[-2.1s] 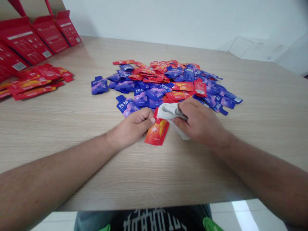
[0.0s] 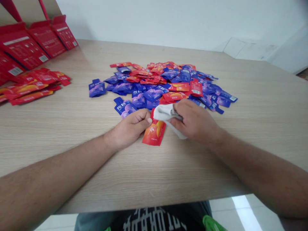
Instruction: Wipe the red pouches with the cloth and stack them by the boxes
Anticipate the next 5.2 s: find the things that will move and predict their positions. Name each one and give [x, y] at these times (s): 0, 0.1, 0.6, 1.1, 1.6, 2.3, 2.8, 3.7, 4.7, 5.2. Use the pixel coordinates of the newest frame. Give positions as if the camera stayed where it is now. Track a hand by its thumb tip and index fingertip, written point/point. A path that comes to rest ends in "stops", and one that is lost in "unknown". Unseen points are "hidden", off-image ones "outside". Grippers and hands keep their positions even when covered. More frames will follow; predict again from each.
white cloth: [168, 117] [169, 115] [154, 143] [167, 117] [163, 123] [167, 118] [153, 139] [169, 114] [161, 126] [167, 117]
right hand: [167, 123]/[171, 119] [167, 122]/[171, 119] [165, 134]/[166, 131] [167, 125]/[170, 121] [166, 128]/[169, 125] [167, 125]/[170, 122] [164, 133]/[166, 130] [167, 122]/[171, 119] [167, 127]/[169, 124] [167, 124]/[171, 121]

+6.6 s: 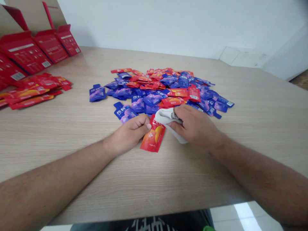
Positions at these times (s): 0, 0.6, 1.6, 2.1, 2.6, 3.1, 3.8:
white cloth: [168, 119] [157, 137] [159, 135] [167, 122] [173, 115] [169, 129] [172, 133]
red pouch: [154, 134] [154, 131] [154, 136] [155, 136] [156, 135] [148, 129] [157, 136]
right hand: [167, 128]/[171, 125] [164, 137]/[166, 133] [166, 133]/[169, 130] [167, 127]/[171, 125] [171, 118]/[174, 114] [171, 124]/[164, 119] [165, 127]/[162, 123]

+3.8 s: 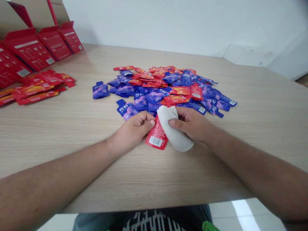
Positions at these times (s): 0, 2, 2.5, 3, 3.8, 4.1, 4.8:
white cloth: [173, 130] [183, 137] [183, 137] [183, 137] [175, 138] [176, 121] [165, 122]
red pouch: [158, 133] [156, 127] [156, 127] [156, 128] [157, 129] [157, 129] [157, 132]

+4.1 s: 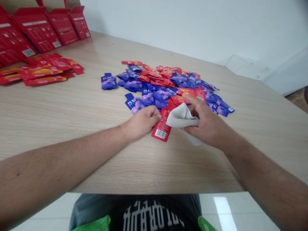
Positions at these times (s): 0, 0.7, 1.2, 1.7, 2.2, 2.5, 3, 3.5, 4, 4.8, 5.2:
white cloth: [182, 119] [172, 119] [166, 128] [167, 125] [173, 120] [171, 123] [169, 125] [172, 121] [167, 127] [168, 126] [172, 121]
right hand: [183, 127]/[181, 103] [175, 124]/[172, 116] [172, 130]/[168, 123] [173, 127]/[172, 122] [175, 123]/[175, 116] [174, 124]/[172, 118] [174, 126]/[170, 121] [175, 123]/[173, 119] [174, 127]/[171, 123] [173, 127]/[170, 123] [174, 125]/[171, 119]

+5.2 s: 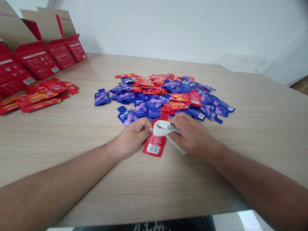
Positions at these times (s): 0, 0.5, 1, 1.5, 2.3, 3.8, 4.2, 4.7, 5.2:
white cloth: [166, 131] [156, 149] [164, 134] [162, 137] [154, 156] [160, 141] [166, 131] [164, 132] [165, 135]
right hand: [169, 135]/[165, 129] [167, 144]/[162, 140] [168, 137]/[164, 131] [167, 139]/[164, 133] [166, 149]/[162, 145] [167, 141]/[165, 137] [168, 135]/[167, 129] [167, 136]/[167, 131] [166, 142]/[165, 137]

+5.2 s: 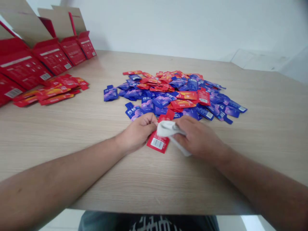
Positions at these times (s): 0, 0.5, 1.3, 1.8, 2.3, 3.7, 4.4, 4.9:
white cloth: [170, 132] [172, 132] [164, 138] [164, 139] [165, 139] [163, 138] [160, 142] [172, 124]
red pouch: [160, 137] [116, 102] hidden hidden hidden hidden hidden hidden
red pouch: [183, 104] [183, 104] [183, 104] [184, 104] [184, 105] [160, 132] [164, 130] [162, 135]
left hand: [162, 125]/[156, 127] [112, 97]/[108, 99] [128, 101]/[130, 100] [181, 109]/[177, 102] [184, 114]/[179, 98] [163, 127]/[157, 129] stops
right hand: [171, 138]/[169, 133] [174, 130]/[172, 126] [168, 138]/[164, 131] [167, 139]/[164, 133] [167, 139]/[163, 134] [173, 136]/[169, 130] [172, 137]/[169, 132] [174, 130]/[172, 127]

